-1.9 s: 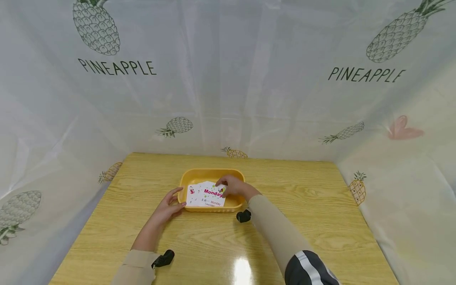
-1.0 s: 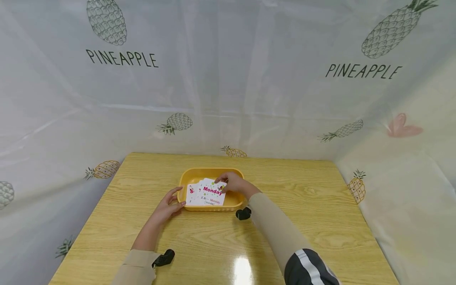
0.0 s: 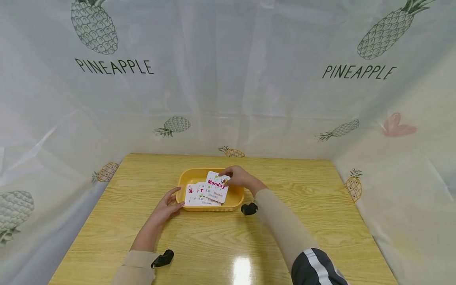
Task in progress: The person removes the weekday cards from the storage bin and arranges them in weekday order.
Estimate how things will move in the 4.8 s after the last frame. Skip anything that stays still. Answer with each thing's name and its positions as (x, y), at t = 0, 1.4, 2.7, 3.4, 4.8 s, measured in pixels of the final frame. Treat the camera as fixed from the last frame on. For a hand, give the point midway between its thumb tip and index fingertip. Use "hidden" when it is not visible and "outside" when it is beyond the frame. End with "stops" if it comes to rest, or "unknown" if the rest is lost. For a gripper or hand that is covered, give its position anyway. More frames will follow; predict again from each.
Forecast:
white Monday card: (215, 188) (246, 178) (261, 184) stops
right hand: (221, 183) (255, 171) (268, 176) (267, 178) (263, 180)

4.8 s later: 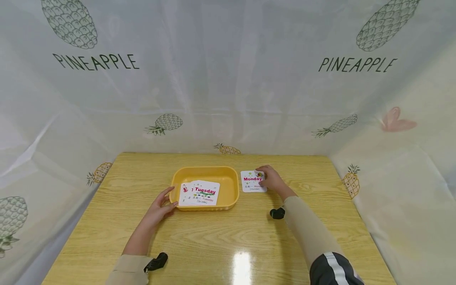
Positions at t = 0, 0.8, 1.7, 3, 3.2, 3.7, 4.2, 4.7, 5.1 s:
right hand: (259, 178) (250, 170) (222, 181) (211, 191) (211, 191) (212, 194) (213, 190) (213, 188) (213, 186)

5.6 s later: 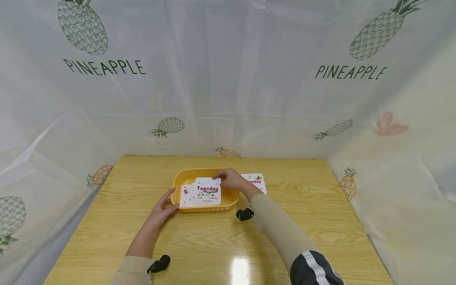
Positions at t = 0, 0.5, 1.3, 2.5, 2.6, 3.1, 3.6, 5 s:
white Tuesday card: (208, 192) (211, 188) (225, 182) (252, 184) (254, 184) (265, 183) (274, 183) (282, 182)
right hand: (216, 184) (221, 181) (236, 173) (265, 175) (267, 176) (279, 177) (285, 178) (291, 181)

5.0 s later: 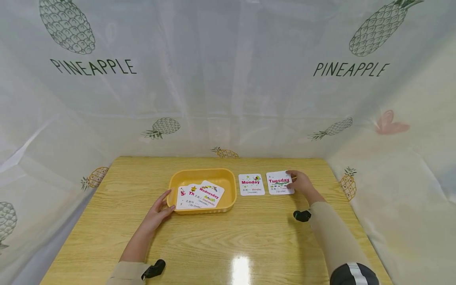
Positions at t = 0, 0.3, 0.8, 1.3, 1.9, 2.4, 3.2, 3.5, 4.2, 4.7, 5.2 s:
right hand: (290, 181) (289, 182) (288, 182) (288, 183) (288, 184) (288, 184) (281, 175) (268, 175) (235, 180) (217, 187) (211, 189)

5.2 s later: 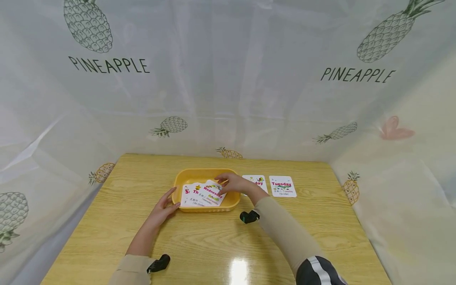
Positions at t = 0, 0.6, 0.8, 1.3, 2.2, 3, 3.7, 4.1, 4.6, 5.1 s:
white Wednesday card: (212, 193) (212, 193) (212, 193) (210, 194) (210, 192) (211, 190) (220, 186) (228, 183) (240, 184) (254, 184)
right hand: (216, 188) (215, 192) (215, 194) (215, 195) (216, 191) (217, 190) (228, 182) (237, 179) (249, 176) (264, 175)

